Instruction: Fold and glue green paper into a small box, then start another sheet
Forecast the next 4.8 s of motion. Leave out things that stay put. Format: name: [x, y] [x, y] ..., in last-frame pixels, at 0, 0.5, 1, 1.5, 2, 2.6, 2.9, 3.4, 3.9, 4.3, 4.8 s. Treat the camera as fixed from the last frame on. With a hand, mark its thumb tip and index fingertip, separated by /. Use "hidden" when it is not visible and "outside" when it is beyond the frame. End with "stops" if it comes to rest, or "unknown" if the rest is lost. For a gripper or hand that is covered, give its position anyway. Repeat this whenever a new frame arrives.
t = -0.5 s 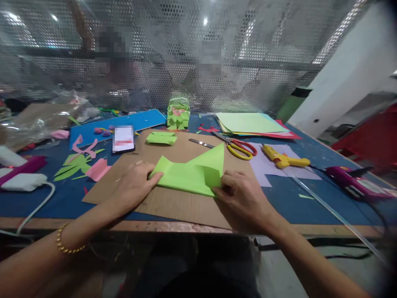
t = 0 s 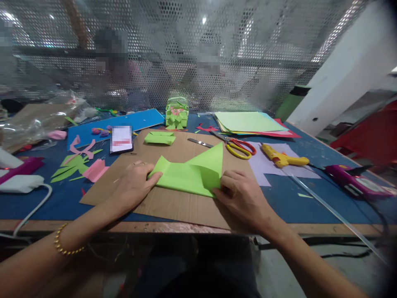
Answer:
left hand: [158, 172]/[149, 180] [160, 168]/[145, 179] [155, 169]/[142, 179] [154, 172]/[145, 179] [153, 171]/[145, 178] [154, 171]/[147, 177] [153, 172]/[148, 176] [155, 175]/[155, 184] [155, 196]/[167, 181] [169, 211]/[178, 185] [170, 208]/[180, 188]
right hand: [215, 187]/[227, 197] [213, 186]/[225, 196] [213, 187]/[224, 195] [214, 186]/[224, 195] [213, 186]/[223, 195] [214, 186]/[224, 195] [214, 186]/[223, 194] [214, 186]/[223, 195] [215, 186]/[224, 195] [215, 187]/[225, 194] [218, 192]/[207, 187]

